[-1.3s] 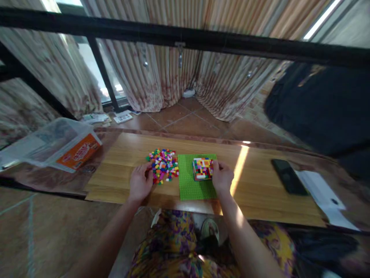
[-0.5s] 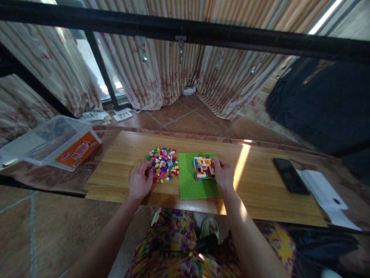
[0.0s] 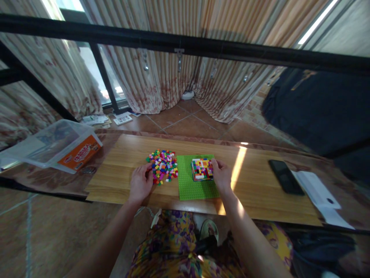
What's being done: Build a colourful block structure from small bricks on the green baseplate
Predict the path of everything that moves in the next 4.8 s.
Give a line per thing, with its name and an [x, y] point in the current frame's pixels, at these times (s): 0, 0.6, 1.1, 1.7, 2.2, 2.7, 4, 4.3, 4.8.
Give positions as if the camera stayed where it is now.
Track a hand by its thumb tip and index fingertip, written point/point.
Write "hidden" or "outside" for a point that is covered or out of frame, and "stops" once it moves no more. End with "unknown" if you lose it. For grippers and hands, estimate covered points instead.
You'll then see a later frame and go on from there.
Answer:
small white brick: hidden hidden hidden hidden [170, 179] [198, 173] stops
right hand: [214, 159]/[210, 163] [197, 169]/[201, 160] [173, 180]/[170, 180] [170, 183]/[168, 184] [171, 181]/[167, 179] [208, 175]/[203, 172] [220, 168]/[219, 166] [224, 165]/[224, 165] [220, 162]/[219, 162]

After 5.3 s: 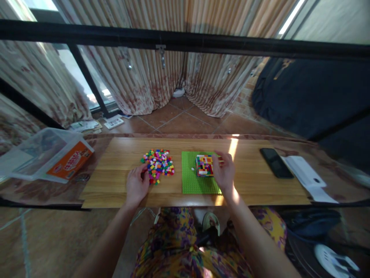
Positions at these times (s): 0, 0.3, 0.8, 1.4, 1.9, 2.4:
small white brick: [193, 168] hidden hidden hidden [200, 162] [215, 160]
right hand: [213, 155]/[213, 153] [190, 168]/[190, 168] [191, 169]/[190, 169] [195, 170]/[193, 171] [202, 163]/[199, 163] [215, 160]/[215, 160]

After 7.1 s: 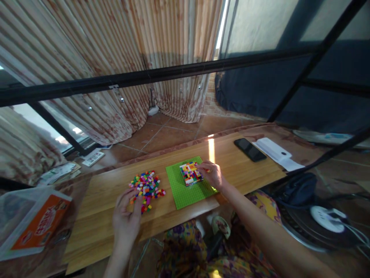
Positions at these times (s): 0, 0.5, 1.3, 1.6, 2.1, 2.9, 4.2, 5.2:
pile of colourful small bricks: [147, 188] [146, 191] [148, 200] [151, 202] [149, 201] [153, 198] stops
left hand: [140, 197]/[139, 194] [134, 183]/[133, 177] [145, 182]/[151, 180] [145, 183]/[152, 180] [128, 206]/[131, 197] [136, 203]/[138, 195] [138, 202]/[139, 195] [139, 202]/[140, 195]
right hand: [199, 168]/[196, 169] [160, 187]/[157, 181] [152, 184]/[146, 180] [157, 187]/[151, 183] [166, 201]/[160, 201] [150, 217]/[150, 217] [201, 170]/[199, 171] [196, 164]/[197, 166]

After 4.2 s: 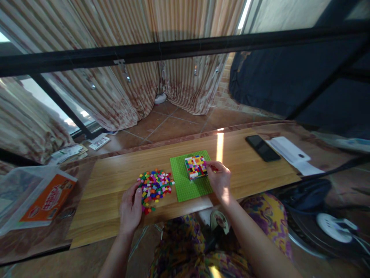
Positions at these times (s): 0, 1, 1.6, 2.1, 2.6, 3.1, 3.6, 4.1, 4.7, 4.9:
small pale brick: hidden hidden hidden hidden hidden hidden [163, 195] [173, 190] [191, 184] [182, 189]
right hand: [207, 165]/[205, 165] [203, 158]/[203, 160] [205, 158]/[204, 162] [203, 163]/[202, 164] [200, 178]/[200, 173] [146, 203]/[147, 196] [162, 193]/[161, 189] [172, 193]/[170, 192] [191, 184]/[188, 183] [183, 190]/[180, 189]

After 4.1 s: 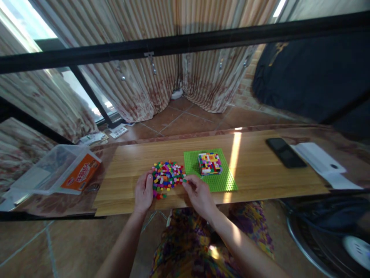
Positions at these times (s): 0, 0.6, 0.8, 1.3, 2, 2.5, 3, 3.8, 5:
small pale brick: [184, 181] [202, 178] [193, 181] [191, 177] [216, 161] [213, 162] [214, 161] hidden hidden
right hand: [184, 183]/[182, 182] [203, 178]/[200, 177] [194, 182]/[191, 181] [192, 182]/[187, 178] [219, 163]/[217, 161] [213, 162]/[213, 160] [212, 162]/[214, 160] [196, 175]/[192, 174] [179, 191]/[175, 191]

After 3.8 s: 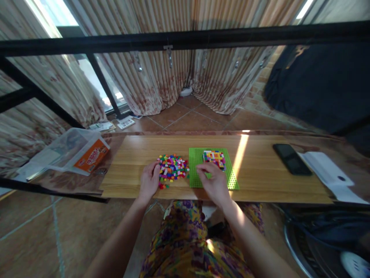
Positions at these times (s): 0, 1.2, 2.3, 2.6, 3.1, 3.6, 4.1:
small pink brick: hidden hidden [189, 170] [208, 165] [224, 160] [221, 158] [220, 159]
right hand: [200, 169]/[196, 168] [182, 183]/[178, 183] [192, 173]/[185, 172] [212, 166]/[207, 163] [228, 160]/[224, 160] [223, 159]/[220, 159] [221, 159]/[220, 158]

